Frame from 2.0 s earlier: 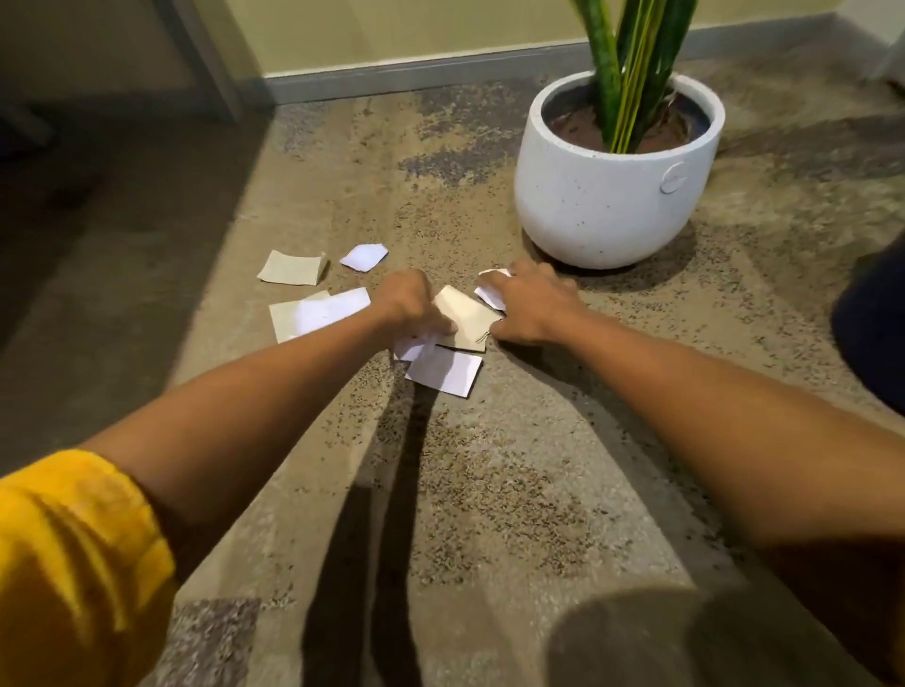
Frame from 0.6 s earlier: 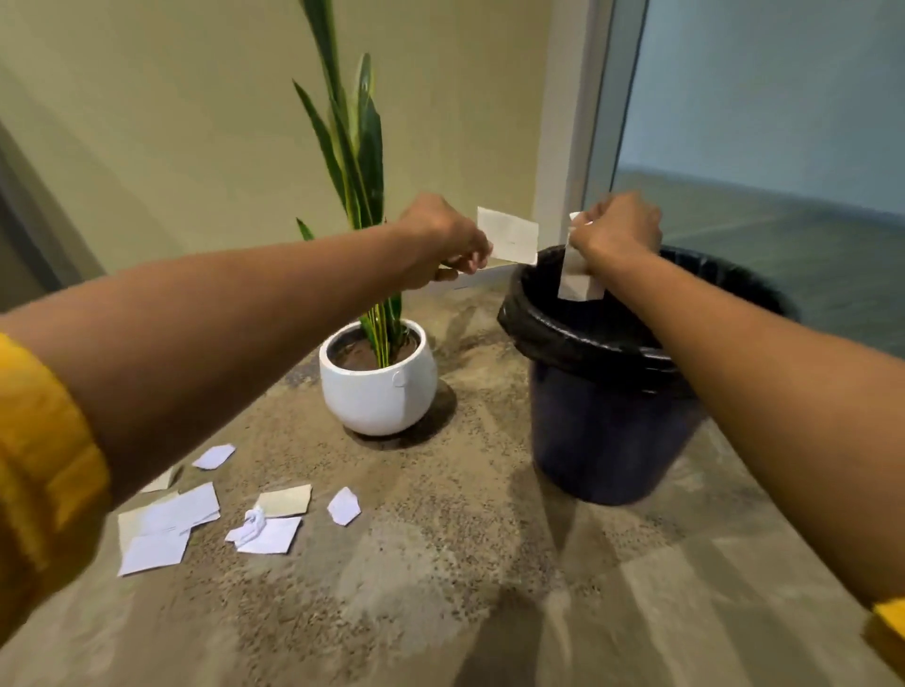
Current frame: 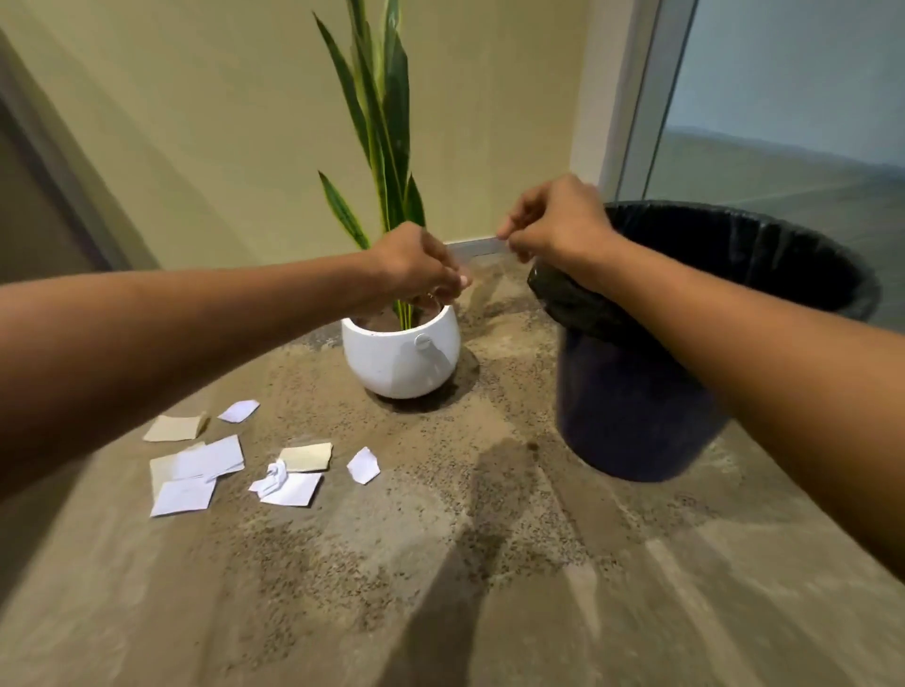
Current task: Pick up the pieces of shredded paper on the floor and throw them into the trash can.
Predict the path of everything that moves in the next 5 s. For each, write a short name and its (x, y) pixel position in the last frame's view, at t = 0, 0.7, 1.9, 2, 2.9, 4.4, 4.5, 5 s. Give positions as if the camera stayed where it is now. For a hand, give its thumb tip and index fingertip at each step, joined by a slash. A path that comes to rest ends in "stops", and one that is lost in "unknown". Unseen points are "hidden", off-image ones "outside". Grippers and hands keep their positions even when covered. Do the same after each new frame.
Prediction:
small white paper scrap: (363, 465) (370, 472) hidden hidden (384, 374) hidden hidden hidden
beige paper rectangle: (307, 456) (307, 456) (318, 463) (317, 459) (370, 395) hidden hidden hidden
white paper rectangle: (293, 489) (293, 489) (299, 496) (303, 494) (320, 459) hidden hidden hidden
crumpled white paper scrap: (269, 479) (274, 474) hidden hidden (304, 437) hidden hidden hidden
left hand: (464, 279)/(463, 286) (284, 494)/(273, 458) (294, 506)/(304, 471) (290, 492)/(302, 477) (331, 457)/(304, 453) (373, 320)/(381, 310) (318, 354)/(328, 344) (180, 469)/(165, 428)
right hand: (512, 242)/(503, 239) (353, 471)/(363, 451) (333, 480)/(327, 460) (338, 469)/(333, 460) (369, 391)/(383, 386) (394, 324)/(397, 329) (366, 364)/(369, 370) (253, 462)/(252, 460)

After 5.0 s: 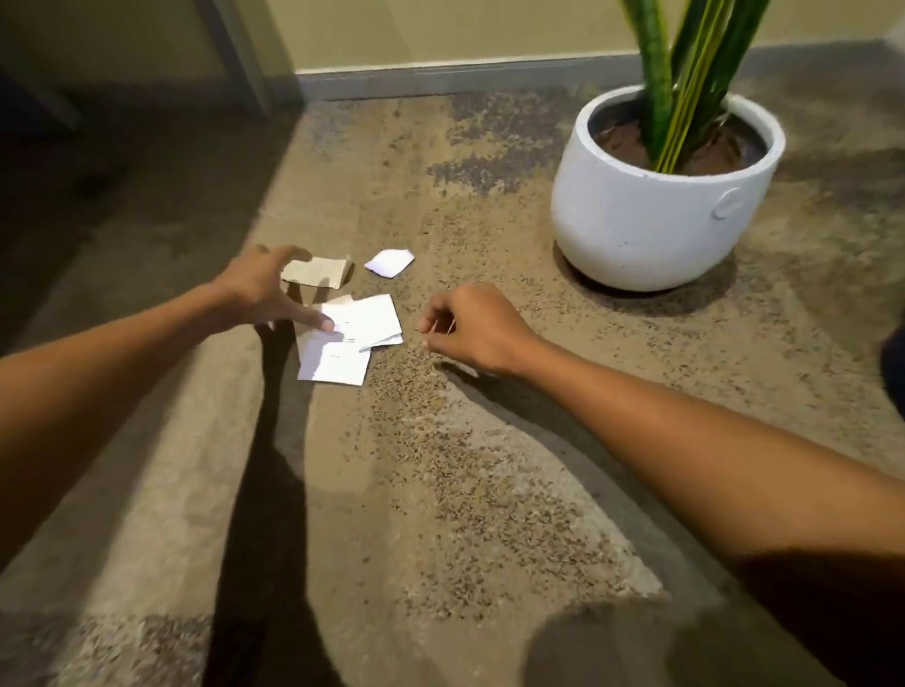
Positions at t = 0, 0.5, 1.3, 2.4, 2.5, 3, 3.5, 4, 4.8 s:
small beige paper piece: (315, 271) (336, 272) (321, 286) (483, 98) (544, 57) hidden hidden hidden hidden
large beige paper piece: (311, 324) (311, 324) (309, 328) (499, 204) (559, 180) outside hidden hidden hidden
white paper piece: (362, 319) (362, 319) (358, 322) (592, 186) (661, 135) outside hidden hidden hidden
white paper slip: (335, 360) (335, 360) (335, 360) (335, 360) (335, 360) (335, 360) (335, 360) (335, 360) (372, 342)
left hand: (332, 325)/(309, 267) (325, 285)/(340, 251) (331, 308)/(323, 297) (484, 153)/(490, 107) (554, 116)/(552, 53) outside outside outside (368, 370)/(394, 279)
right hand: (427, 340)/(423, 335) (348, 317)/(364, 273) (366, 360)/(373, 304) (544, 223)/(574, 202) (607, 170)/(644, 153) outside outside outside/(889, 31) (396, 362)/(413, 311)

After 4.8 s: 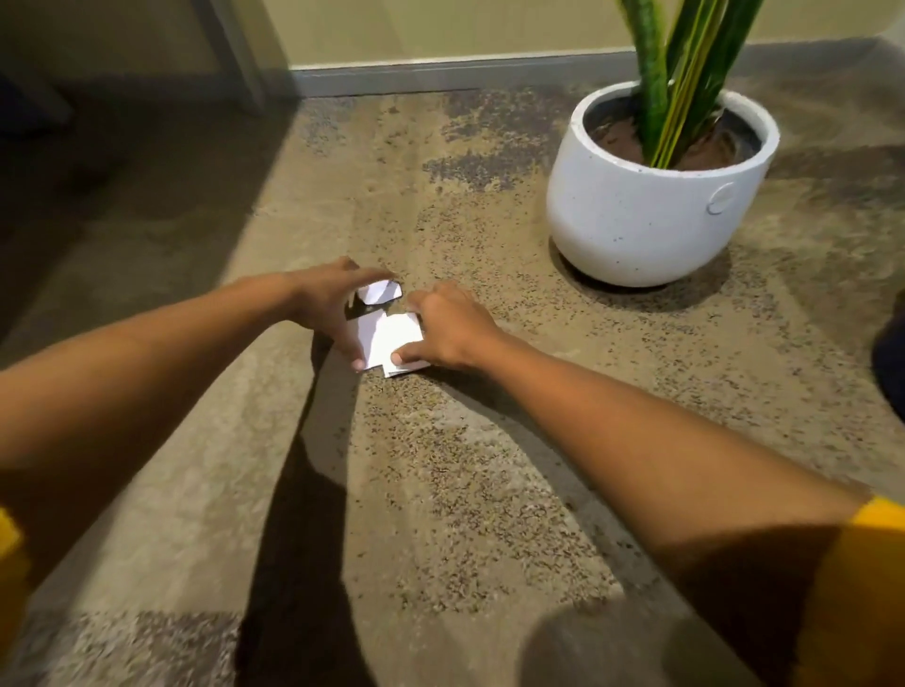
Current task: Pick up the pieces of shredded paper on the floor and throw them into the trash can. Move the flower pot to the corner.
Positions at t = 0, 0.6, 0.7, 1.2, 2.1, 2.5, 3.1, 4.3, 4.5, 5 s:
white pot with snake plant: (658, 190) (658, 190) (658, 190) (658, 190) (658, 190) (658, 190) (658, 190) (647, 192) (653, 186) outside
white paper slip: (368, 339) (365, 337) (365, 332) (436, 272) outside hidden hidden hidden hidden hidden
folded white paper piece: (403, 344) (417, 333) (420, 331) (517, 243) outside hidden hidden hidden hidden hidden
small white paper scrap: (379, 292) (371, 277) (369, 270) (441, 196) hidden hidden hidden hidden hidden hidden
left hand: (363, 367)/(390, 275) (376, 339)/(384, 321) (375, 326)/(385, 311) (454, 246)/(466, 239) unknown
right hand: (391, 359)/(409, 308) (414, 330)/(429, 311) (421, 327)/(433, 308) (514, 232)/(535, 239) outside outside (760, 105)/(760, 75) (710, 172)/(702, 187) (724, 165)/(713, 178) outside

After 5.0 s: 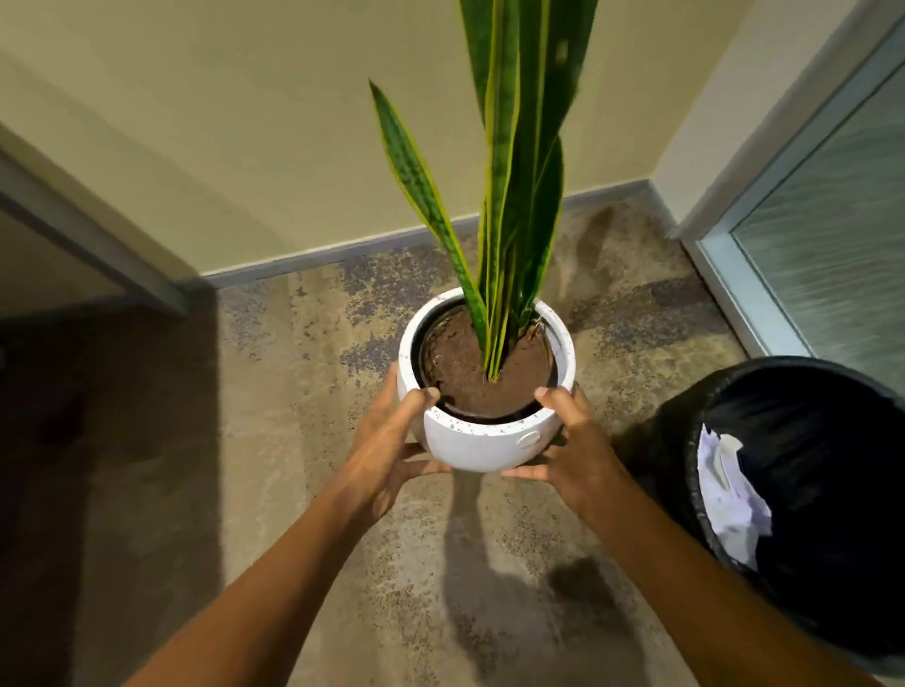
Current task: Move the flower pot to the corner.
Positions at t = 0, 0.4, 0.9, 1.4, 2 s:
white pot with snake plant: (486, 382) (556, 261) (621, 214) (633, 207) (639, 201)
left hand: (436, 395)/(427, 359) (518, 247)/(505, 215) (592, 201)/(596, 192) (609, 193)/(608, 176) (617, 187)/(612, 173)
right hand: (531, 399)/(539, 373) (599, 269)/(592, 271) (660, 214)/(673, 205) (660, 215)/(672, 215) (666, 208)/(674, 213)

